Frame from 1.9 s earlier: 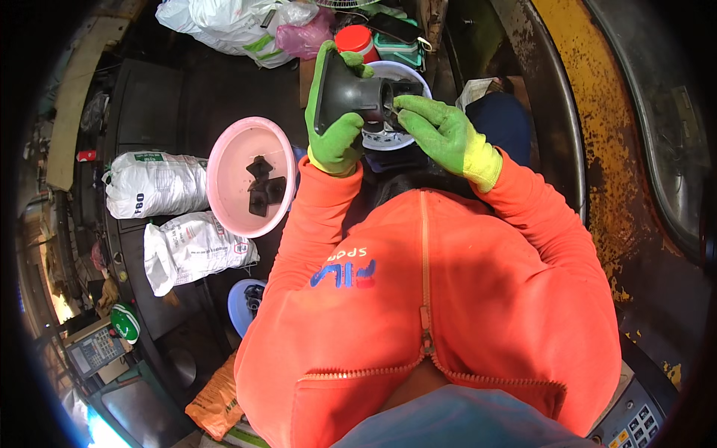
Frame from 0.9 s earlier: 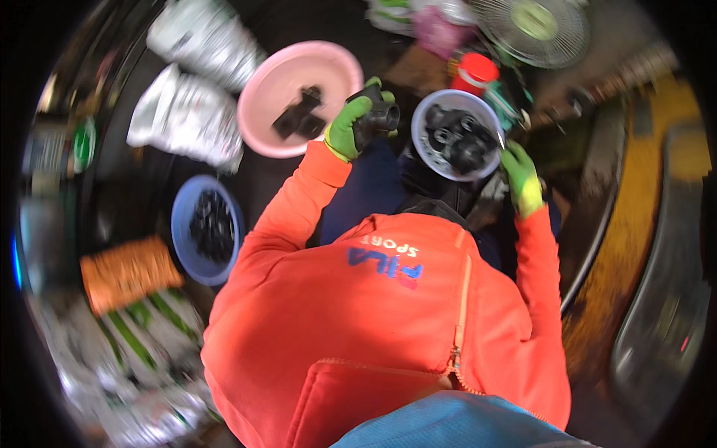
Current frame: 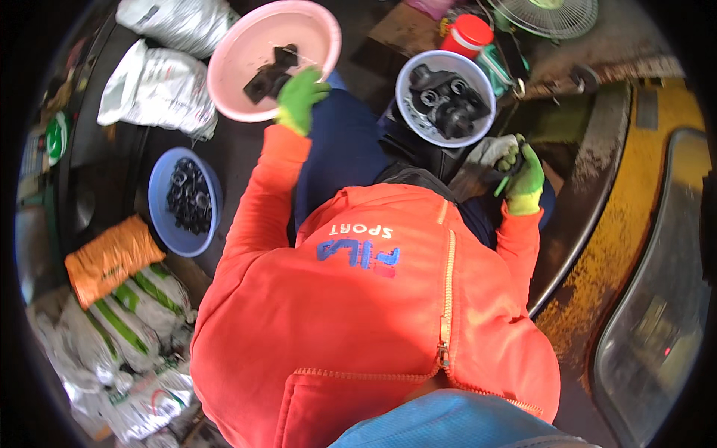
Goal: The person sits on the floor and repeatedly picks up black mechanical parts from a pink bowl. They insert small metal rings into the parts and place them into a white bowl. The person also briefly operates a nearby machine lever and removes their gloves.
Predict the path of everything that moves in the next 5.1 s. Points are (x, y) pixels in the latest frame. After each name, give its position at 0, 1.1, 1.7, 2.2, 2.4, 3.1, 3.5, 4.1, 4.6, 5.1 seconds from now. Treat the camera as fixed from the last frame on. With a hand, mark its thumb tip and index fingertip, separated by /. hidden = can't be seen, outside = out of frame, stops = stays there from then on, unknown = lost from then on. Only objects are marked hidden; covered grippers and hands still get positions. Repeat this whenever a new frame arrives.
black plastic horn with square flange: hidden (437, 78) (506, 131) (516, 168) (508, 178) (530, 164) (515, 192) (529, 166) (509, 191) (502, 156)
small dark-handled trimming knife: (512, 168) (481, 165) (482, 180) (482, 200) stops
left hand: (310, 82)/(317, 70) (442, 73)/(430, 71) (507, 143)/(511, 106) (520, 189)/(536, 158) (501, 202)/(529, 182) (530, 192)/(546, 148) (509, 215)/(544, 193) (526, 206)/(555, 156) (499, 215)/(542, 201) (492, 184)/(535, 159)
right hand: (524, 145)/(515, 136) (497, 137)/(488, 132) (490, 144)/(511, 124) (482, 168)/(500, 134) (472, 191)/(490, 145) (501, 151)/(531, 128) (477, 199)/(496, 156) (520, 167)/(527, 130) (466, 208)/(489, 157) (524, 180)/(496, 132)

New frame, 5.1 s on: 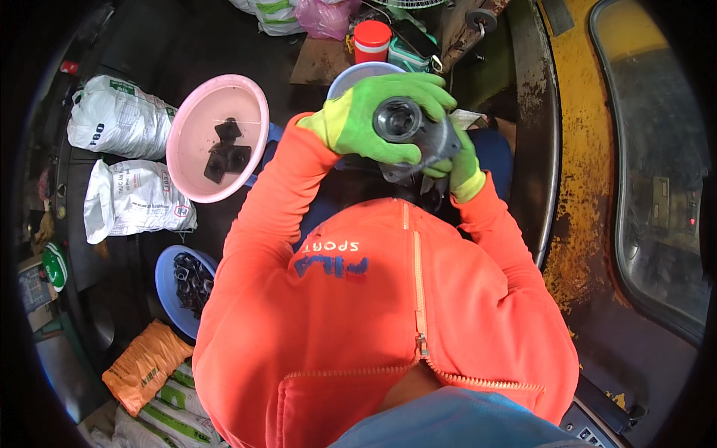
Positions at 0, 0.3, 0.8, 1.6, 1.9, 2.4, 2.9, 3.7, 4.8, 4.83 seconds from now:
black plastic horn with square flange: (411, 131) (414, 117) (378, 127) (376, 112) (381, 98) (382, 116) (385, 135) (367, 114) (244, 181) (245, 201)
small dark-handled trimming knife: (429, 179) (444, 158) (426, 121) (415, 128) (412, 128) (439, 179) (412, 138) (410, 127) (440, 140) (441, 144)
left hand: (416, 160)/(442, 117) (357, 89)/(387, 50) (357, 86)/(402, 94) (363, 108)/(386, 60) (382, 123)/(383, 50) (379, 142)/(386, 103) (344, 106)/(396, 88) (356, 116)/(382, 70) (222, 175)/(232, 165) (224, 194)/(236, 188)
right hand: (449, 141)/(410, 114) (446, 118)/(430, 114) (434, 129)/(420, 113) (414, 134)/(407, 119) (413, 131)/(402, 118) (424, 138)/(400, 161) (412, 132)/(397, 117) (413, 135)/(406, 120) (436, 103)/(422, 104) (436, 110)/(423, 111)

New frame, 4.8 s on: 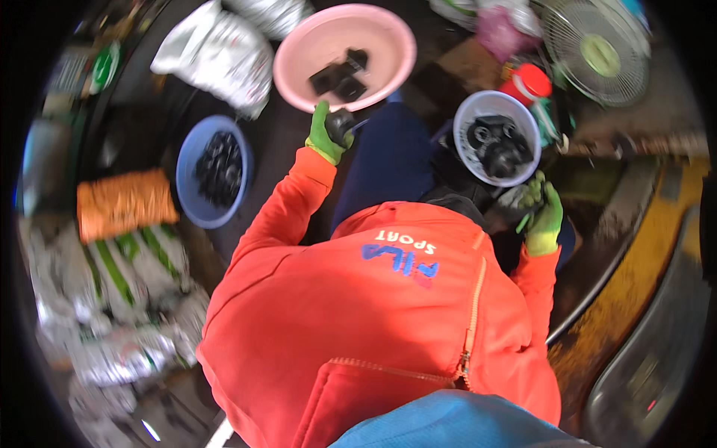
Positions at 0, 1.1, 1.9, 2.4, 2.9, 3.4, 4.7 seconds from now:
black plastic horn with square flange: hidden (503, 159) (548, 184) (543, 209) (553, 210) (528, 226) (515, 232)
small dark-handled trimming knife: (532, 207) (516, 222) hidden hidden hidden hidden hidden
left hand: (327, 106)/(339, 108) (496, 165)/(504, 154) (543, 202)/(560, 167) (541, 227)/(564, 207) (551, 231)/(576, 210) (515, 242)/(547, 237) (504, 239)/(536, 244)
right hand: (548, 179)/(539, 172) (536, 206)/(533, 197) (529, 182)/(547, 170) (511, 211)/(532, 180) (528, 199)/(558, 182) (491, 232)/(515, 194) (493, 225)/(513, 188)

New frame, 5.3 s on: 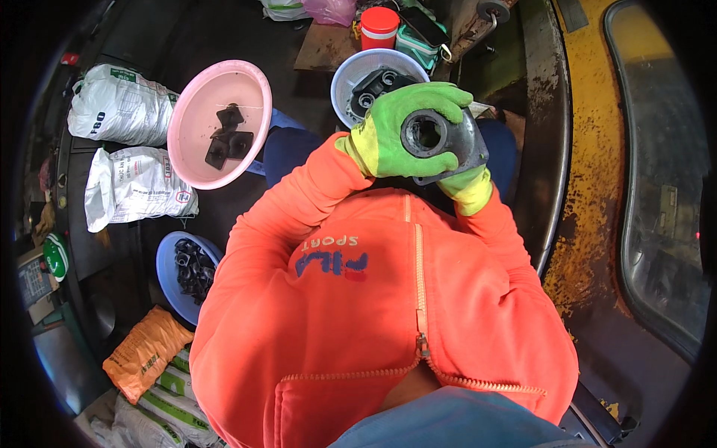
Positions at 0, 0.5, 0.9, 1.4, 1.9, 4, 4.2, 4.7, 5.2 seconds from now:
black plastic horn with square flange: (439, 139) (426, 183) (415, 108) (375, 125) (374, 120) hidden hidden hidden hidden
black plastic horn with square flange: hidden hidden hidden hidden hidden hidden (387, 112) (393, 113) (425, 109)
small dark-handled trimming knife: hidden hidden (440, 164) (430, 113) (419, 123) (448, 144) (452, 141) (444, 151) hidden
left hand: (448, 162)/(456, 120) (419, 208)/(453, 183) (407, 123)/(413, 61) (357, 86)/(401, 88) (362, 89)/(401, 74) (194, 237)/(188, 234) (242, 126)/(242, 112) (403, 118)/(395, 103) (434, 129)/(422, 90)
right hand: (411, 152)/(418, 112) (420, 180)/(405, 148) (447, 113)/(434, 107) (436, 120)/(427, 100) (424, 129)/(416, 114) (450, 111)/(438, 115) (460, 117)/(450, 113) (453, 121)/(445, 116) (400, 123)/(407, 97)

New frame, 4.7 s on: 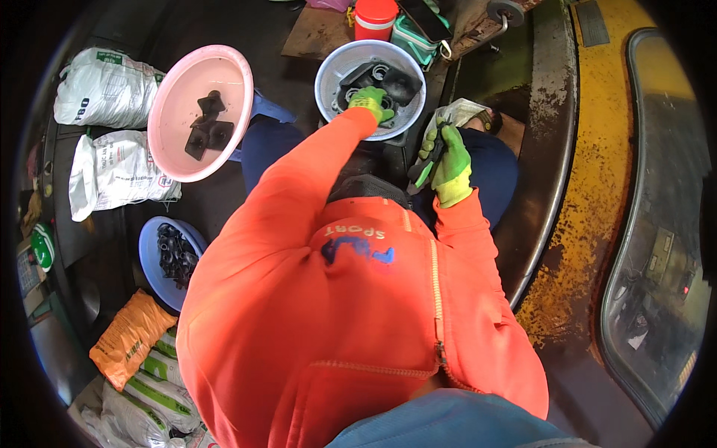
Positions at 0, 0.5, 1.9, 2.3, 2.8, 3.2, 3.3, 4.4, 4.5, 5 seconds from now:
black plastic horn with square flange: (381, 111) (410, 133) (426, 152) (416, 181) (429, 145) (417, 165) (415, 172) (424, 159) (418, 162) (391, 211)
small dark-handled trimming knife: (431, 159) hidden hidden hidden (410, 189) hidden hidden hidden hidden hidden
left hand: (392, 115)/(385, 98) (421, 147)/(411, 103) (438, 168)/(434, 126) (417, 199)/(434, 169) (442, 169)/(445, 118) (430, 178)/(438, 142) (424, 186)/(438, 152) (438, 170)/(437, 125) (434, 179)/(436, 134) (388, 233)/(432, 208)
right hand: (445, 128)/(437, 121) (384, 133)/(395, 104) (389, 150)/(410, 113) (393, 201)/(391, 154) (402, 138)/(417, 99) (395, 165)/(401, 126) (390, 179)/(392, 138) (398, 152)/(406, 117) (386, 164)/(396, 126) (381, 219)/(375, 165)

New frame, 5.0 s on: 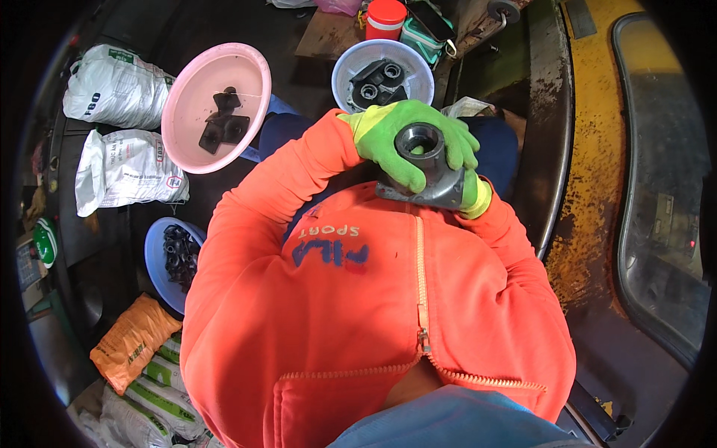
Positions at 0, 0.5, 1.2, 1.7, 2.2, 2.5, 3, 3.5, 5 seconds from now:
black plastic horn with square flange: (422, 162) (359, 57) (387, 97) (379, 102) (386, 83) (391, 84) (382, 91) (371, 99) (361, 88)
small dark-handled trimming knife: hidden (444, 155) (452, 107) (424, 104) (419, 108) (433, 146) (445, 154) (443, 86) (434, 164)
left hand: (417, 191)/(456, 166) (414, 69)/(417, 49) (353, 72)/(400, 68) (364, 79)/(399, 70) (379, 95)/(394, 37) (399, 107)/(386, 30) (408, 131)/(366, 36) (357, 84)/(390, 63) (361, 101)/(361, 44)
right hand: (406, 187)/(398, 138) (460, 109)/(430, 111) (425, 101)/(448, 81) (429, 115)/(421, 95) (420, 120)/(416, 101) (421, 116)/(405, 106) (440, 92)/(412, 104) (422, 103)/(416, 80) (430, 84)/(408, 89)

